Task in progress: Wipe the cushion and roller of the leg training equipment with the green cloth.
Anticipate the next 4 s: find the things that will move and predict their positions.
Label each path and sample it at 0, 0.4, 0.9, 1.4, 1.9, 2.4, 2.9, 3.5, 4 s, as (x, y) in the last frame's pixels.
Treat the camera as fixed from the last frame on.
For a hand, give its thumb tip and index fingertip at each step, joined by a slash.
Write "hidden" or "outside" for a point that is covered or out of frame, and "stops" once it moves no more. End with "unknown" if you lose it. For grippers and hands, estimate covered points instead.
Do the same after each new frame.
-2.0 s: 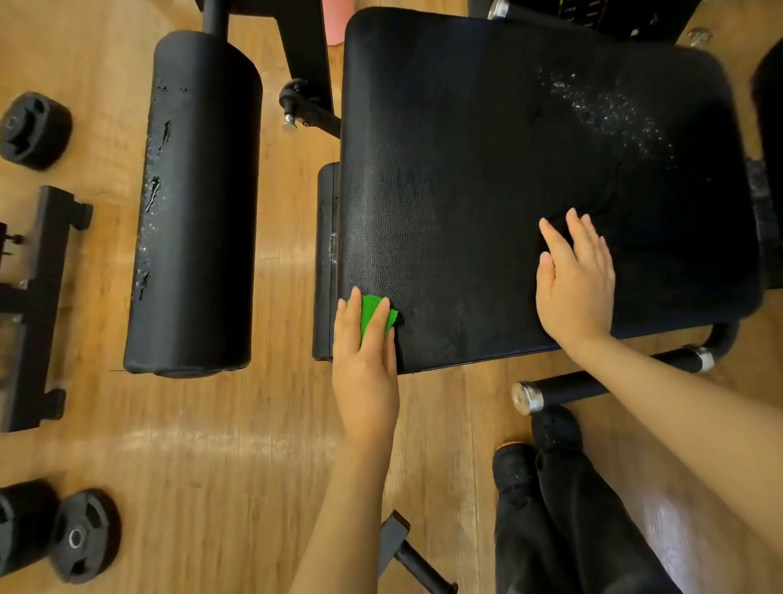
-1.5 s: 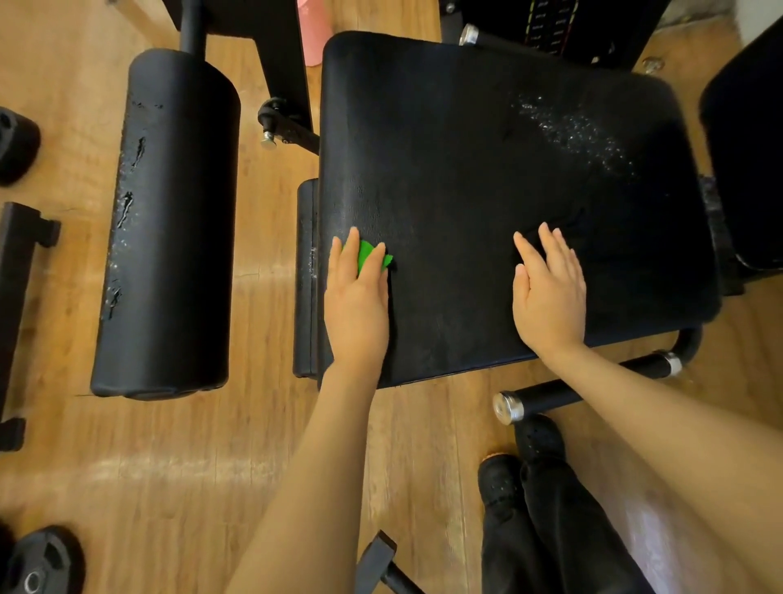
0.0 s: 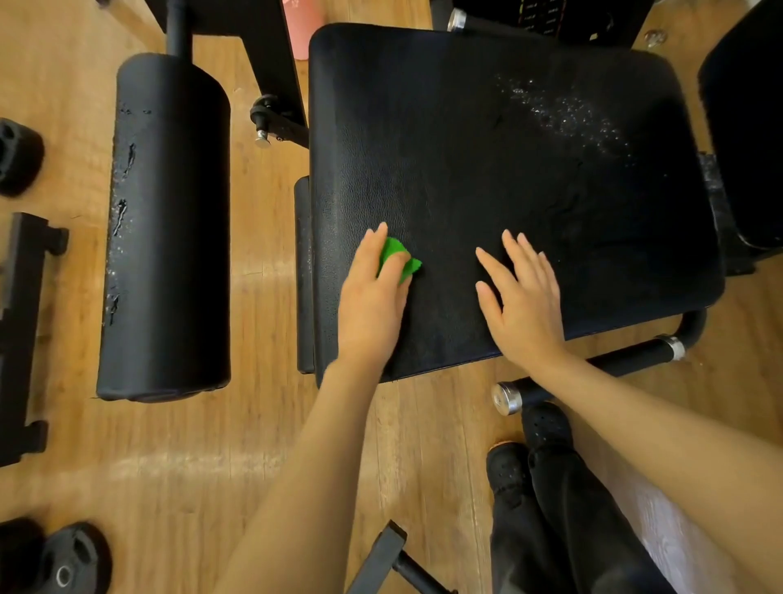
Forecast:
green cloth: (398, 260) (410, 335) (411, 273) (418, 348) (422, 275) (443, 281) (460, 329) (455, 258) (480, 309)
left hand: (403, 277)/(399, 253) (417, 355)/(411, 331) (430, 280)/(413, 276) (425, 362)/(420, 349) (429, 288)/(425, 275) (450, 293)/(445, 282) (466, 345)/(464, 328) (462, 272)/(458, 258) (484, 325)/(482, 308)
right hand: (485, 279)/(485, 246) (486, 280)/(486, 247) (485, 280)/(486, 247) (485, 281)/(485, 246) (486, 280)/(486, 248) (522, 269)/(529, 238) stops

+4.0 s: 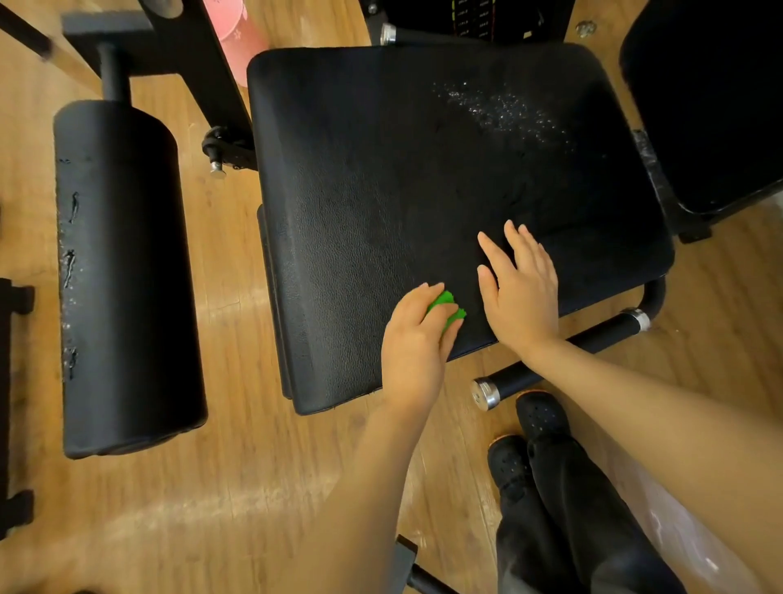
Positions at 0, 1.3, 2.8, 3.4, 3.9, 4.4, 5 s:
green cloth: (445, 309) (478, 299) (420, 78) (426, 60) (433, 105) (430, 61) (449, 98)
left hand: (452, 324)/(448, 308) (480, 322)/(483, 302) (369, 68)/(368, 54) (375, 61)/(377, 54) stops
right hand: (484, 265)/(488, 234) (506, 269)/(493, 240) (426, 54)/(429, 43) (413, 64)/(424, 30) (418, 111)/(430, 91) (420, 60)/(431, 42) (437, 103)/(448, 78)

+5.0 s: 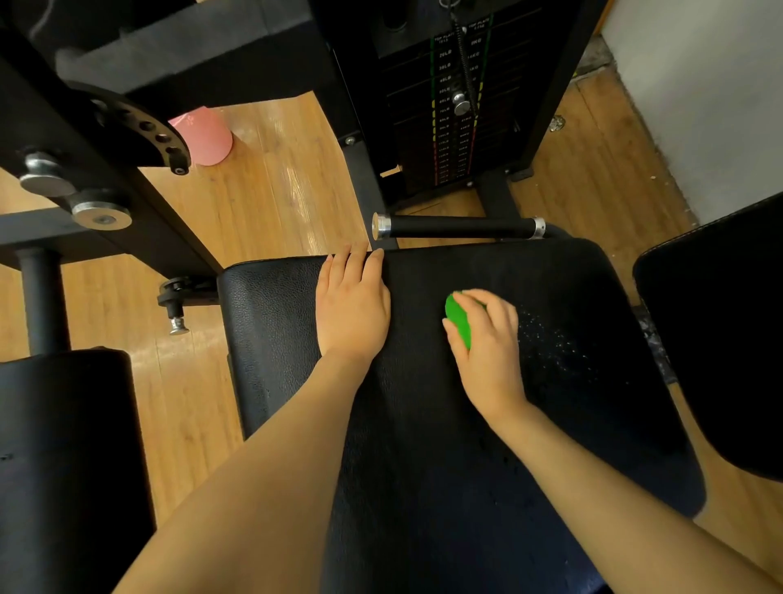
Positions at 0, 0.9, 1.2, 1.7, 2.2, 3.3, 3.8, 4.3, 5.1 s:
green cloth: (460, 318) (467, 301) (463, 262) (478, 319) (478, 269) (501, 311) (507, 257) (526, 323) (532, 281)
left hand: (374, 276)/(372, 255) (375, 277)/(373, 254) (373, 280)/(373, 254) (372, 280)/(371, 253) (373, 281)/(371, 253) (373, 280)/(372, 254) (373, 278)/(371, 254) (455, 291)/(432, 258) (456, 294)/(432, 257)
right hand: (447, 324)/(458, 294) (457, 311)/(467, 286) (453, 267)/(463, 238) (469, 327)/(477, 298) (472, 278)/(480, 249) (493, 316)/(500, 288) (500, 255)/(509, 232) (513, 321)/(525, 296) (522, 281)/(528, 262)

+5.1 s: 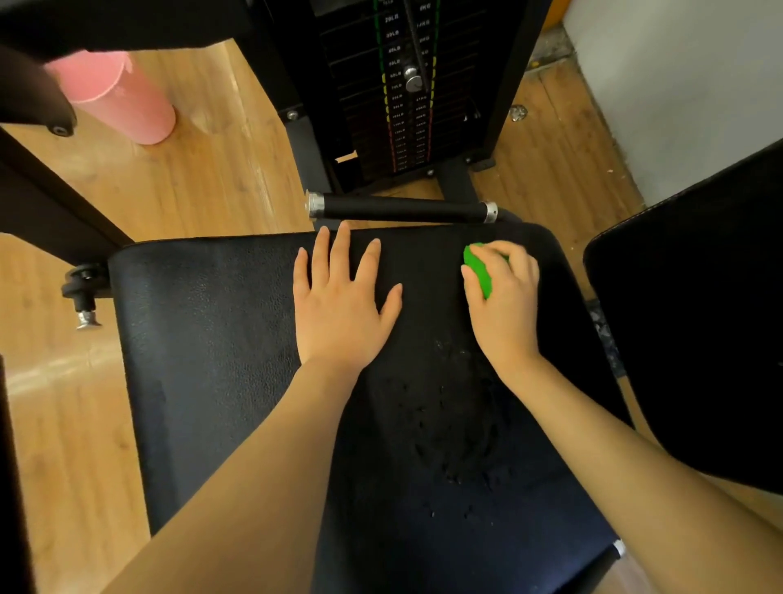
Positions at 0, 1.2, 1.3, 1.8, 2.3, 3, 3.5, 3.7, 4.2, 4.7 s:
green cloth: (478, 268) (501, 241) (501, 250) (512, 245) (524, 291) (536, 289) (531, 239) (539, 283) (534, 247) (544, 287)
right hand: (468, 268)/(475, 247) (493, 236)/(496, 221) (494, 248)/(497, 231) (504, 241)/(508, 223) (515, 291)/(521, 269) (528, 290)/(537, 267) (523, 239)/(532, 219) (529, 284)/(537, 262) (528, 243)/(536, 225) (535, 285)/(543, 264)

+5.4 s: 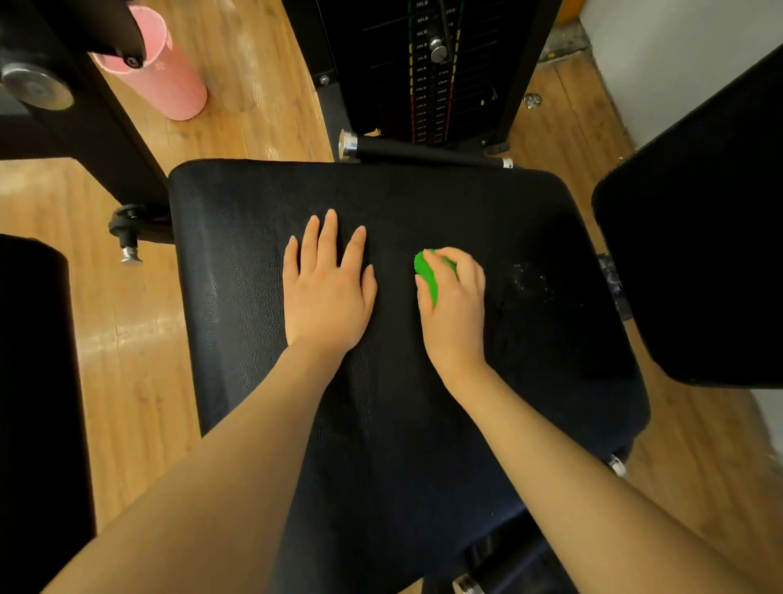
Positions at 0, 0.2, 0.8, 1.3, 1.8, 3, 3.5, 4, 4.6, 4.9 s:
green cloth: (428, 273) (436, 304) (447, 285) (461, 246) (474, 312) (503, 252) (516, 264) (532, 310) (545, 288) (551, 290)
right hand: (421, 278)/(427, 252) (427, 311)/(434, 284) (440, 288)/(448, 262) (454, 246)/(465, 221) (461, 318)/(473, 292) (495, 252)/(506, 232) (509, 260)/(518, 241) (522, 313)/(531, 288) (538, 288)/(548, 266) (543, 288)/(554, 268)

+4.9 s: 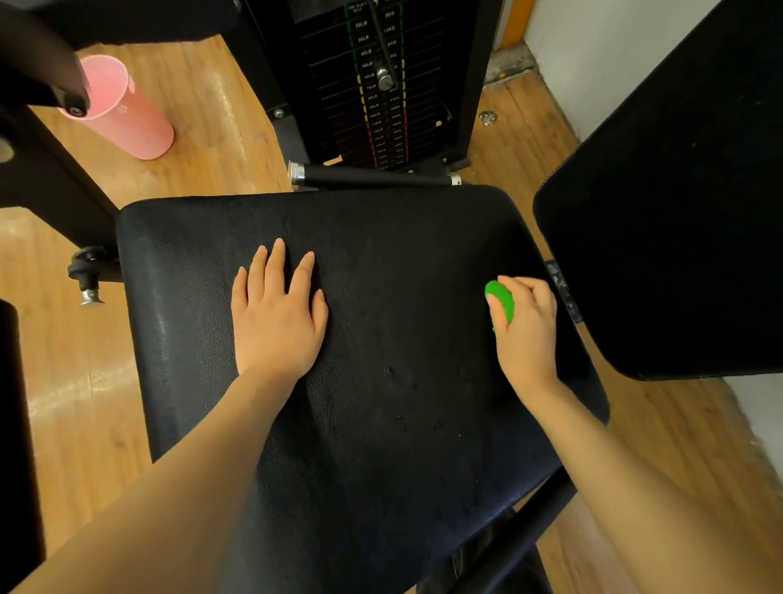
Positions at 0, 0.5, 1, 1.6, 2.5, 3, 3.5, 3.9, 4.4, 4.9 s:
green cloth: (500, 299) (515, 308) (512, 260) (507, 312) (402, 422) (417, 377) (424, 363) (444, 408) (442, 332) (460, 389)
left hand: (314, 290)/(301, 255) (315, 290)/(302, 254) (314, 290)/(302, 255) (319, 312)/(311, 274) (327, 389)/(324, 345) (329, 389)/(325, 345) (343, 388)/(325, 345) stops
right hand: (492, 297)/(502, 277) (505, 309)/(513, 286) (508, 257)/(512, 239) (498, 309)/(504, 285) (392, 426)/(395, 393) (406, 383)/(410, 354) (414, 367)/(420, 338) (431, 412)/(437, 383) (434, 332)/(439, 308) (450, 387)/(455, 362)

